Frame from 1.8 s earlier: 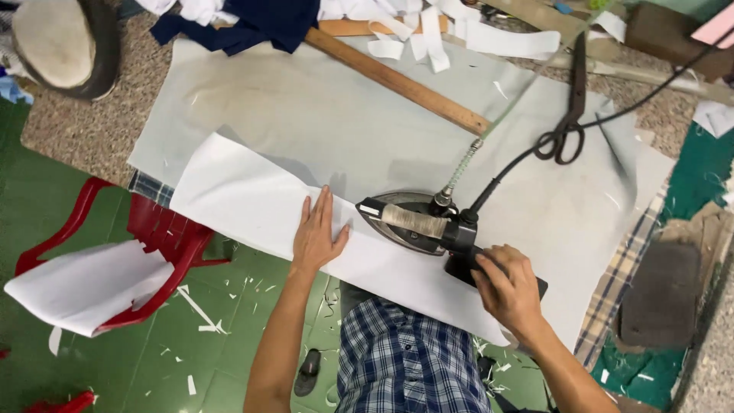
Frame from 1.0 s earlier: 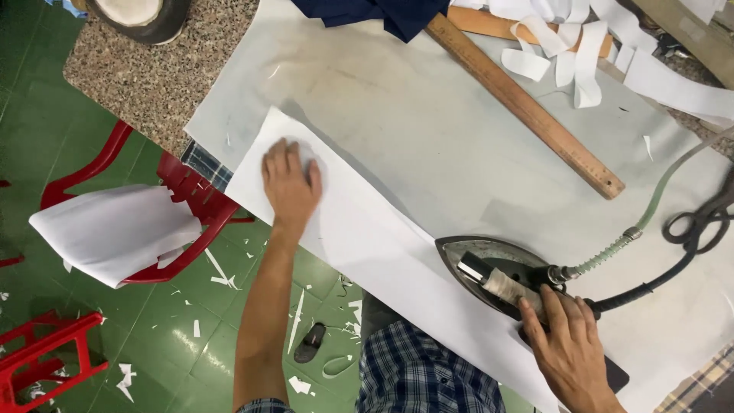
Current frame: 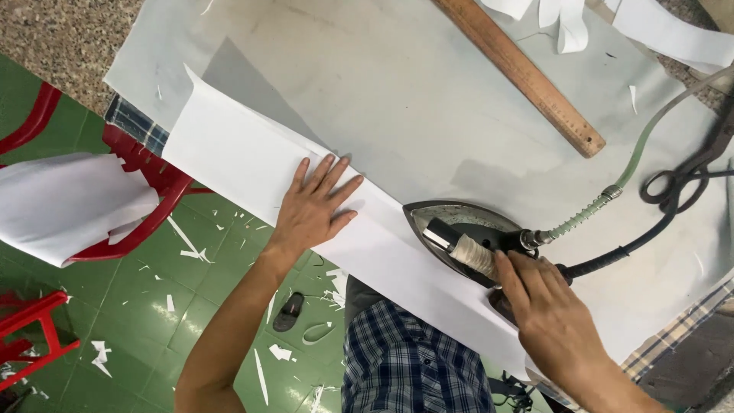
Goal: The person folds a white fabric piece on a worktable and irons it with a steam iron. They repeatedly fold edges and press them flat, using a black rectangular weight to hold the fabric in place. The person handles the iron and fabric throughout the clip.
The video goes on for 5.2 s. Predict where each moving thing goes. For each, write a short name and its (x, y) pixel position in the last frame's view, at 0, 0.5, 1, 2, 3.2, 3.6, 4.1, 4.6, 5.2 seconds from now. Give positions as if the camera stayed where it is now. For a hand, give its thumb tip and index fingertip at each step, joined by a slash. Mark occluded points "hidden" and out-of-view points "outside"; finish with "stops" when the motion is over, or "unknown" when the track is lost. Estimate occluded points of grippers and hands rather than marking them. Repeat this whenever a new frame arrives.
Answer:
steam iron: (473, 247) (477, 242) (451, 221) (421, 196) (389, 171) (378, 161) (374, 157) (361, 146) (363, 145)
left hand: (357, 210)/(362, 176) (362, 206)/(367, 172) (338, 188)/(337, 148) (324, 173)/(325, 139) (295, 151)/(297, 117) (277, 136)/(276, 100) (276, 134)/(276, 99) (287, 130)/(283, 89) (258, 121)/(256, 81)
right hand: (513, 300)/(497, 253) (442, 258)/(457, 224) (414, 233)/(431, 200) (378, 204)/(398, 175) (339, 174)/(364, 145) (327, 164)/(351, 134) (321, 159)/(346, 129) (305, 149)/(330, 117) (310, 149)/(333, 118)

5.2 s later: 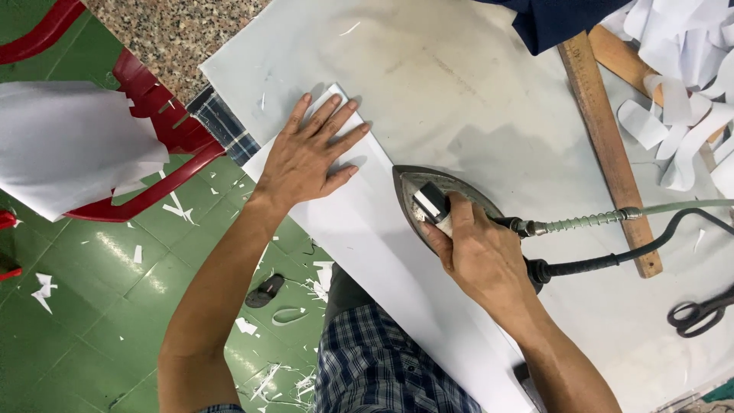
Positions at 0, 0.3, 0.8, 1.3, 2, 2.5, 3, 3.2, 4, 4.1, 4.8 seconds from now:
steam iron: (461, 221) (462, 222) (447, 196) (447, 196) (433, 167) (418, 138) (406, 122) (413, 123) (383, 97) (381, 93) (430, 89)
black rectangular weight: (529, 382) (529, 382) (529, 382) (529, 382) (529, 382) (529, 382) (493, 324) (480, 302) (432, 225) (431, 224) (386, 162)
left hand: (361, 165)/(372, 125) (359, 162)/(371, 126) (359, 158)/(368, 122) (354, 155)/(362, 115) (348, 144)/(343, 89) (345, 172)/(324, 120) (523, 403)/(554, 375) (537, 373)/(542, 354) (428, 236)/(464, 228) (426, 235)/(464, 230) (377, 178)/(417, 169)
right hand: (425, 227)/(452, 198) (425, 226)/(453, 198) (405, 199)/(438, 174) (404, 199)/(438, 175) (384, 157)/(422, 145) (364, 121)/(400, 109) (365, 115)/(386, 87) (358, 113)/(400, 106) (315, 67)/(357, 57) (311, 63)/(353, 51) (378, 56)/(425, 40)

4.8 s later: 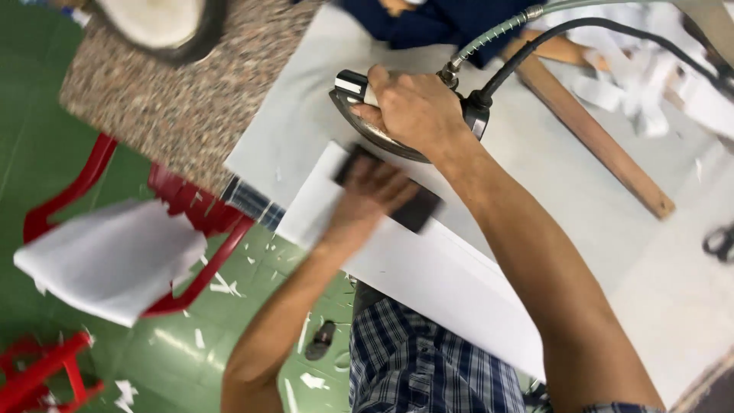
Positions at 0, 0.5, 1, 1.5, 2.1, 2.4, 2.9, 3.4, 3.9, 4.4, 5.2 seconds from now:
white fabric piece: (430, 275) (430, 275) (430, 275) (430, 275) (430, 275) (430, 275) (430, 275) (430, 275) (430, 275) (449, 286) (441, 278)
steam iron: (407, 117) (492, 241) (562, 310) (620, 365) (706, 363) (712, 370) (732, 385) stops
black rectangular weight: (388, 188) (345, 146) (495, 266) (584, 332) (644, 376) (639, 375) (638, 373) (558, 231) (500, 140) stops
left hand: (385, 203)/(416, 185) (341, 173)/(364, 138) (473, 278)/(514, 255) (560, 342)/(600, 318) (619, 388)/(659, 367) (618, 387)/(660, 367) (620, 387)/(661, 368) (553, 259)/(581, 225) (462, 195)/(460, 184) (398, 215)/(395, 191) (375, 209)/(376, 208)
right hand: (355, 111)/(387, 87) (477, 262)/(502, 242) (577, 357)/(594, 337) outside/(675, 401) outside outside outside (700, 394)/outside (557, 345)/(578, 340) (520, 292)/(534, 284) (494, 276)/(499, 267)

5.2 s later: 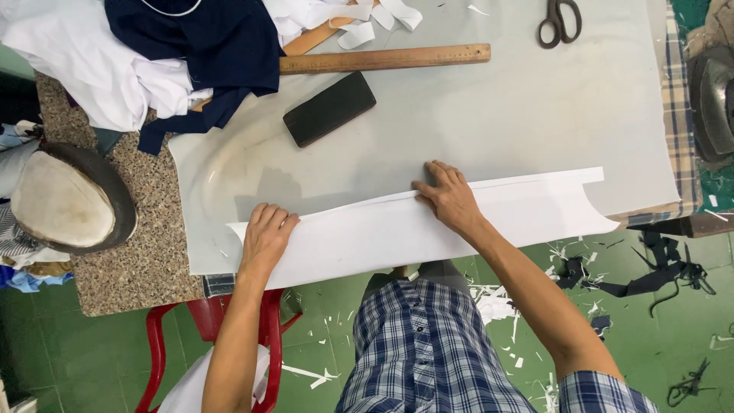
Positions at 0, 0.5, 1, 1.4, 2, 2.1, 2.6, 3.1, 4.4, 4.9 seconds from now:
white fabric piece: (407, 229) (414, 235) (420, 236) (416, 235) (429, 238) (426, 234) (425, 236) (427, 237) (400, 242) (406, 245)
left hand: (294, 221)/(293, 219) (275, 233)/(278, 231) (272, 239)/(278, 234) (525, 237)/(514, 213) (537, 229)/(517, 202) (539, 227)/(517, 201) (570, 225)/(546, 200) (579, 216)/(559, 188) (452, 205)/(465, 187) (545, 214)/(540, 193)
right hand: (419, 195)/(417, 185) (489, 200)/(485, 199) (524, 212)/(513, 210) (522, 210)/(507, 206) (602, 205)/(593, 201) (604, 206)/(596, 200) (601, 210)/(597, 200) (595, 215)/(592, 193) (583, 223)/(567, 194) (584, 223)/(569, 194)

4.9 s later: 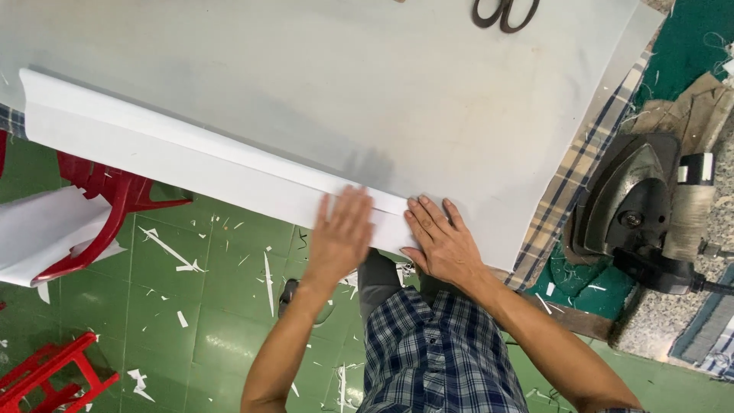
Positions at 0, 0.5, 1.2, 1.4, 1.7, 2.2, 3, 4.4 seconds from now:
steam iron: (645, 212) (645, 212) (645, 212) (645, 212) (649, 218) (572, 244) (486, 240) (452, 220)
left hand: (364, 219)/(366, 194) (415, 238)/(411, 200) (415, 236)/(413, 200) (414, 236)/(413, 200) (414, 236)/(411, 200) (413, 237)/(410, 199) (387, 225)/(381, 188) (355, 210)/(344, 172)
right hand: (400, 249)/(404, 212) (427, 256)/(432, 226) (417, 255)/(423, 218) (484, 228)/(507, 198) (667, 196)/(701, 198) (566, 261)/(600, 230) (475, 265)/(478, 230) (429, 240)/(441, 209)

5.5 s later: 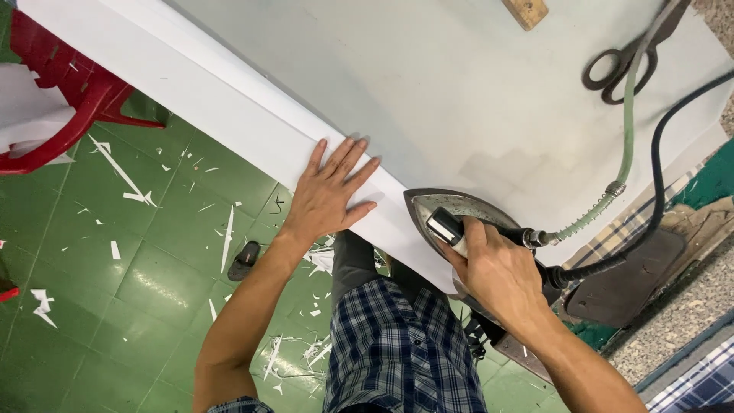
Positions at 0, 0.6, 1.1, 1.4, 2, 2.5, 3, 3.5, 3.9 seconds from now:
steam iron: (473, 241) (460, 225) (448, 210) (426, 196) (425, 198) (399, 168) stops
left hand: (379, 201)/(383, 159) (349, 175)/(348, 130) (348, 172)/(347, 129) (320, 148)/(314, 103) (316, 146)/(310, 102) (317, 145)/(311, 100) (272, 109)/(267, 61) (271, 105)/(263, 54) (272, 108)/(258, 64)
right hand: (444, 249)/(469, 225) (423, 235)/(450, 205) (413, 220)/(436, 193) (398, 211)/(416, 176) (447, 248)/(439, 199) (358, 173)/(387, 145) (430, 225)/(401, 195) (423, 366)/(406, 341) (391, 206)/(407, 164)

